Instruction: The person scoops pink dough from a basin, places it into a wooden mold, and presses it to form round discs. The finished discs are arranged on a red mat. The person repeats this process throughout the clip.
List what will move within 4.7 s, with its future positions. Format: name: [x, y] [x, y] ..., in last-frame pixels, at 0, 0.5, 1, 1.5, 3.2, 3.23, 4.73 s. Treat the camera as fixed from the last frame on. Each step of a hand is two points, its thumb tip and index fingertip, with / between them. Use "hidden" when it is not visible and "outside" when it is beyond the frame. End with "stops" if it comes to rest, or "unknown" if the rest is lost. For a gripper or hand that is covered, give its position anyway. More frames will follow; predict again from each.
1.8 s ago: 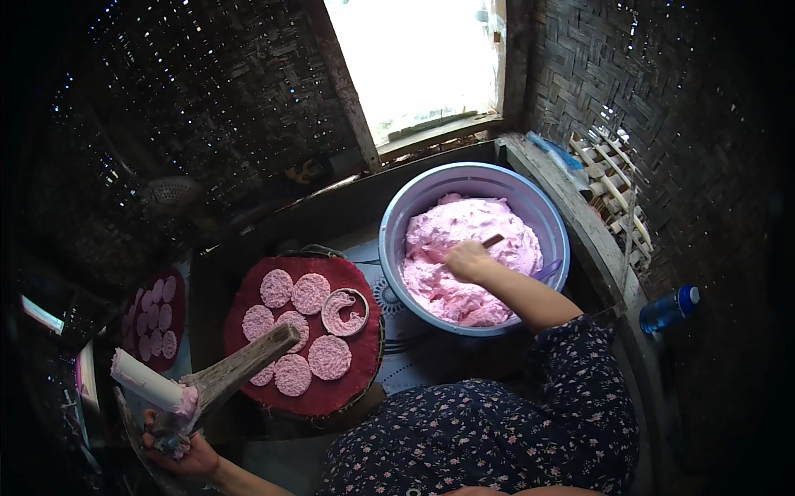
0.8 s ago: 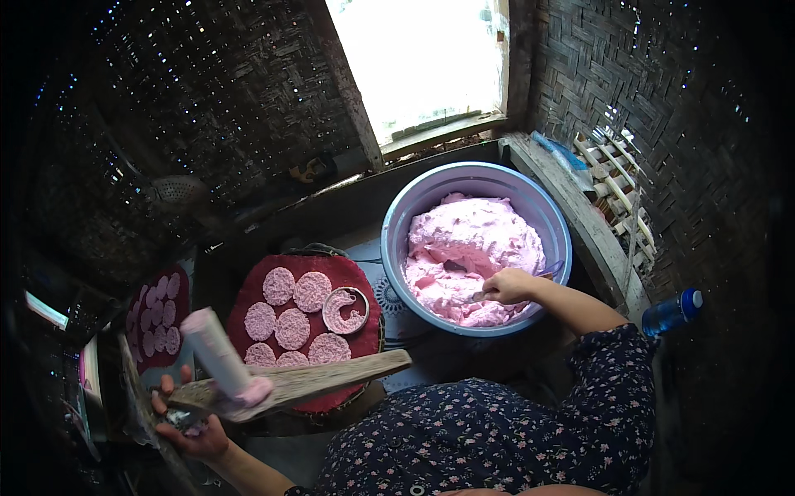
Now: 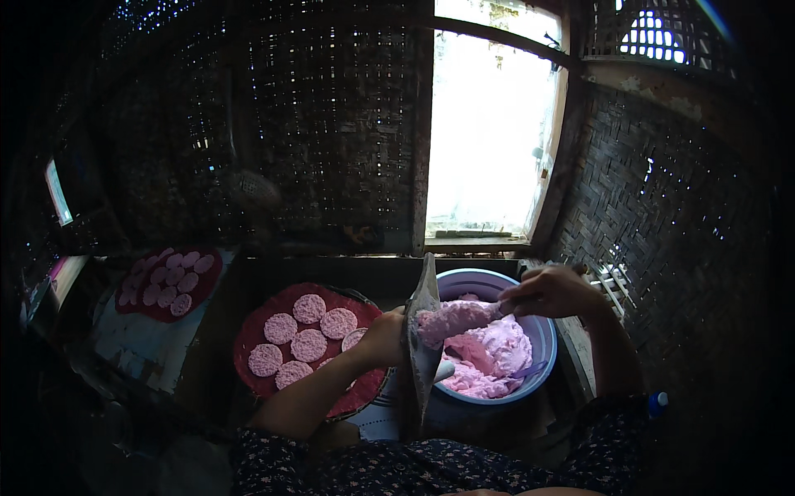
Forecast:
wooden dough press with plunger: [425, 337] [405, 325] [406, 326] [403, 333] [341, 305] [339, 305] [355, 294]
wooden spatula: [499, 309] [501, 299] [507, 288] [489, 315] hidden hidden [511, 380]
left hand: [428, 348]/[427, 321] [406, 332]/[404, 312] [409, 335]/[407, 312] [407, 337]/[408, 320] [355, 304]/[352, 293] [351, 303]/[348, 292] [310, 303]/[322, 237]
right hand: [511, 317]/[500, 299] [478, 315]/[480, 309] [499, 301]/[510, 285] [451, 331]/[455, 323] [491, 361]/[496, 352] [474, 368]/[473, 351] [429, 347]/[383, 337]

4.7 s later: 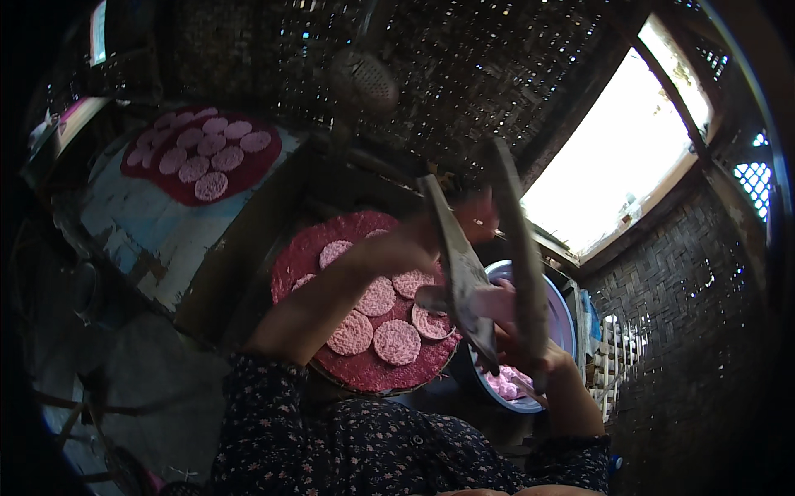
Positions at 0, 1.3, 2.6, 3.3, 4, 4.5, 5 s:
wooden dough press with plunger: [494, 283] [488, 294] [410, 276] [195, 338] [196, 331] stops
left hand: [449, 277]/[482, 197] [402, 203]/[424, 210] [407, 285]/[403, 260] [232, 331]/[232, 324] [231, 331]/[237, 324] [234, 338]/[238, 325] [223, 330]/[233, 324]
right hand: [546, 370]/[481, 328] [524, 322]/[503, 322] [473, 329]/[463, 300] [429, 341]/[451, 305] unknown

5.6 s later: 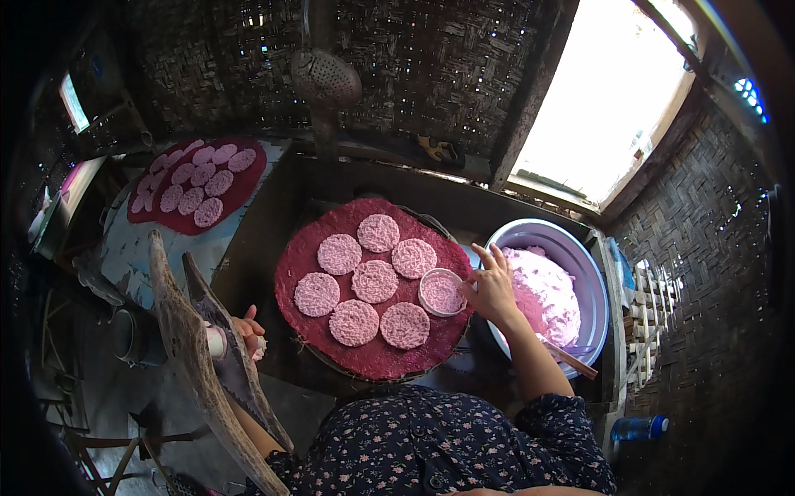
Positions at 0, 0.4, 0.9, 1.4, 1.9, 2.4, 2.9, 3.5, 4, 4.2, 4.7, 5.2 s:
wooden dough press with plunger: [206, 347] [208, 347] [208, 349] [208, 350] [206, 358] [273, 390] hidden hidden hidden hidden hidden hidden
round ring mold: [442, 291] [443, 293] [463, 282] [466, 286] [467, 283] [475, 385] [472, 392] stops
red mat with pink dough discs: [374, 288] [374, 288] [374, 288] [374, 288] [374, 288] [374, 288] [374, 288] [375, 287] [268, 249] [176, 229] [154, 216] [147, 218]
left hand: [229, 347]/[243, 331] [230, 348]/[244, 335] [231, 350]/[245, 334] [234, 355]/[245, 340] [234, 359]/[244, 346] [274, 408]/[274, 390] [317, 349]/[308, 336] [286, 274]/[275, 256] [197, 227]/[186, 199] [130, 223]/[122, 205] [112, 233]/[103, 227] [191, 301]/[185, 306]
right hand: [465, 286]/[469, 285] [468, 285]/[471, 284] [490, 277]/[494, 277] [493, 281]/[497, 282] [490, 278]/[495, 278] [496, 377]/[493, 376] [480, 311]/[481, 308] [461, 271]/[455, 256] [399, 210]/[385, 181] [251, 186]/[246, 165] [198, 177]/[195, 165] [221, 219]/[222, 202]

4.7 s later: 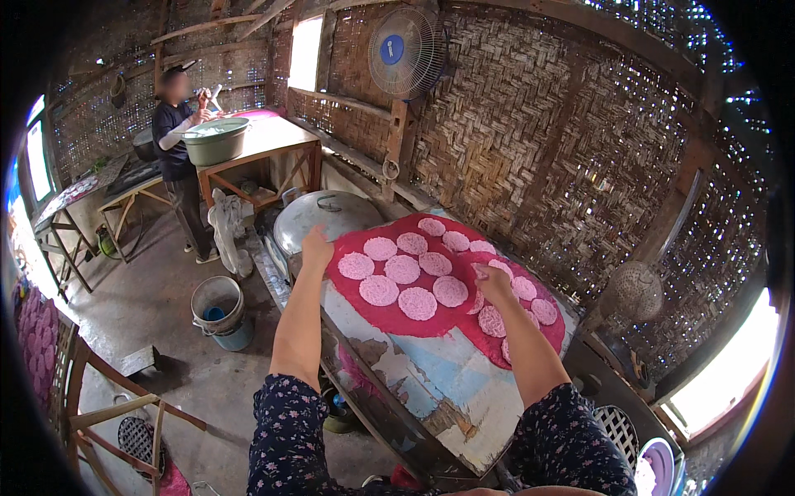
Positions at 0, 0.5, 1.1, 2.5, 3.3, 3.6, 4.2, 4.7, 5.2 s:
plain pink mesh mat: [354, 370] [354, 370] [364, 369] [317, 390] [530, 464] [624, 475] [632, 468] [616, 459] [618, 451]
left hand: [331, 242]/[323, 224] [366, 369]/[351, 365] [361, 357]/[356, 356] [259, 382]/[273, 352] [477, 412]/[488, 385] [543, 414]/[549, 398] [540, 389]/[540, 385] [525, 443]/[519, 434] [527, 480]/[526, 466]
right hand: [478, 281]/[477, 265] [575, 383]/[575, 365] [630, 481]/[630, 469] [541, 488]/[549, 467] [544, 470]/[488, 463] [584, 493]/[585, 459] [612, 480]/[631, 471] [621, 463]/[646, 443] [549, 467]/[553, 439]

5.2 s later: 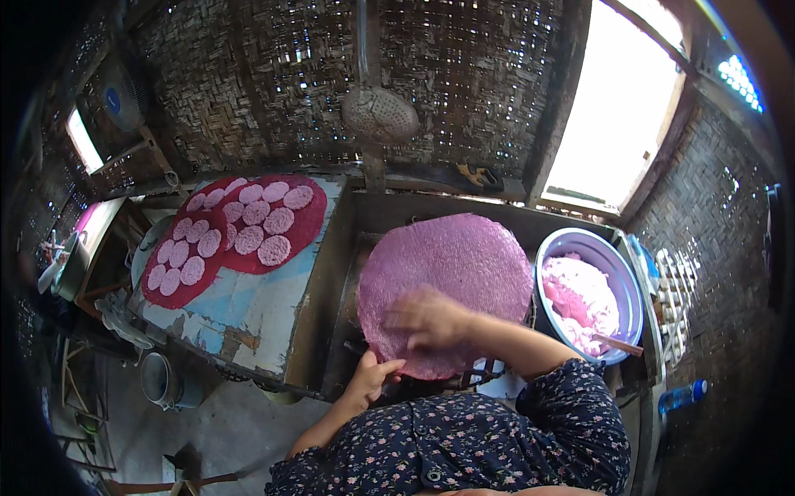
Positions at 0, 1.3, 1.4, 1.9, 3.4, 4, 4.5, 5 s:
plain pink mesh mat: [445, 294] [465, 297] [466, 299] [423, 229] [457, 292] [451, 297] stops
left hand: [401, 361]/[396, 346] [361, 317]/[355, 291] [361, 309]/[355, 281] [354, 245]/[346, 212] [392, 336]/[376, 294] [392, 339]/[370, 295] [376, 327]/[357, 294] [329, 290]/[337, 291]
right hand: [414, 336]/[396, 308] [406, 366]/[404, 312] [407, 355]/[406, 304] [489, 249]/[493, 233] [402, 342]/[396, 306] [414, 287]/[410, 256] [550, 358]/[548, 360] [503, 366]/[502, 366]

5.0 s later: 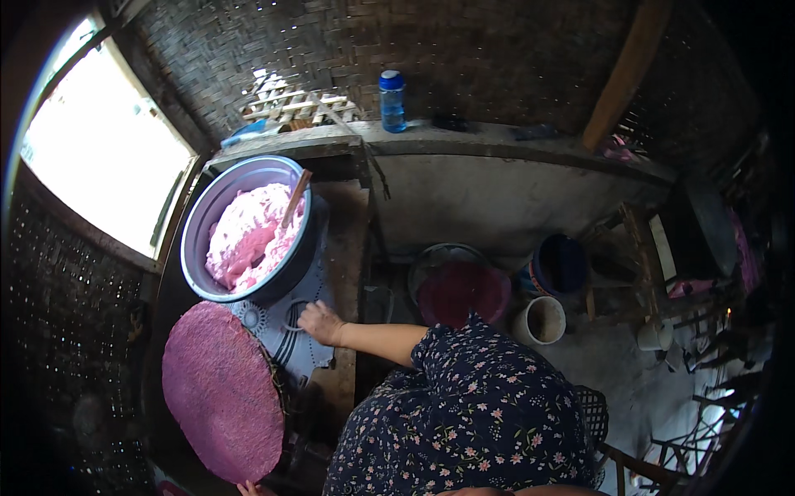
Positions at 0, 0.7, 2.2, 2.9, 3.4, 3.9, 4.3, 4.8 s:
wooden dough press with plunger: hidden hidden [226, 461] [215, 394] [217, 414] [213, 393] [231, 416] [228, 416]
round ring mold: [299, 316] [247, 355] hidden [257, 429] stops
left hand: outside/[243, 488] [303, 470]/[299, 476] outside/[201, 470] [177, 465]/[150, 436] [194, 492]/[171, 467] [185, 463]/[173, 442] [198, 481]/[187, 461] [194, 482]/[178, 455]
right hand: [309, 330]/[310, 330] [274, 352]/[269, 355] [244, 410]/[289, 429] [209, 336]/[259, 350] [209, 366]/[251, 362] [212, 349]/[243, 345] [233, 374]/[258, 365] [235, 375]/[266, 371]

